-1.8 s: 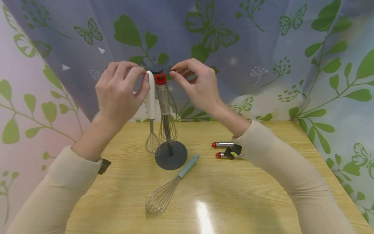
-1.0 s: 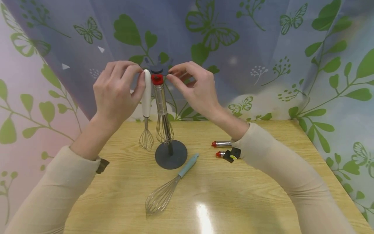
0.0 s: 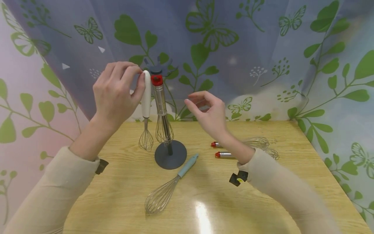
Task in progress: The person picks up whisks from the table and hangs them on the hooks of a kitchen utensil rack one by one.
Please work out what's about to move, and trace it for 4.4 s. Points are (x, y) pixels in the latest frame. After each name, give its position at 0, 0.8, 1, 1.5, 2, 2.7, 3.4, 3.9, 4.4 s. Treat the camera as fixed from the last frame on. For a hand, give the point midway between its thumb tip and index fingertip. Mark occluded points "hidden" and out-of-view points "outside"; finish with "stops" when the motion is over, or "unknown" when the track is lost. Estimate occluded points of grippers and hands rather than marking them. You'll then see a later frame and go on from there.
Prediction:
whisk with light blue handle: (174, 180) (174, 180) (174, 180) (174, 180) (174, 180) (174, 180) (175, 180) (177, 180) (181, 183)
right hand: (187, 102) (196, 121) (199, 123) (199, 134) (197, 145) (193, 152) (191, 156) stops

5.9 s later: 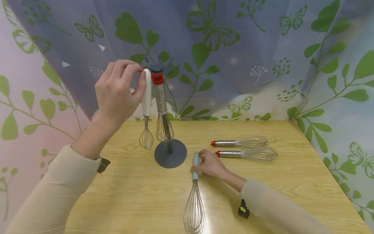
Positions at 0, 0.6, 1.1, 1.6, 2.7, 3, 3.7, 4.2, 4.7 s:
whisk with light blue handle: (195, 187) (197, 187) (199, 185) (199, 182) (198, 170) (196, 168) (195, 161) (195, 156) (195, 151)
right hand: (195, 159) (195, 160) (195, 159) (196, 154) (194, 141) (193, 140) (192, 131) (193, 127) (193, 123)

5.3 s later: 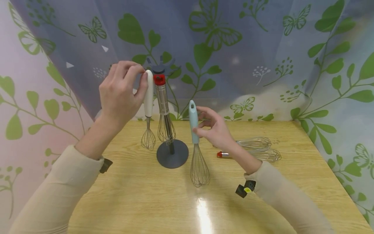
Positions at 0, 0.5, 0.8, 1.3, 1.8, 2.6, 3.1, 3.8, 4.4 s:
whisk with light blue handle: (196, 145) (193, 142) (193, 139) (191, 133) (187, 127) (185, 121) stops
right hand: (194, 119) (190, 116) (190, 113) (187, 107) (184, 101) (182, 95) stops

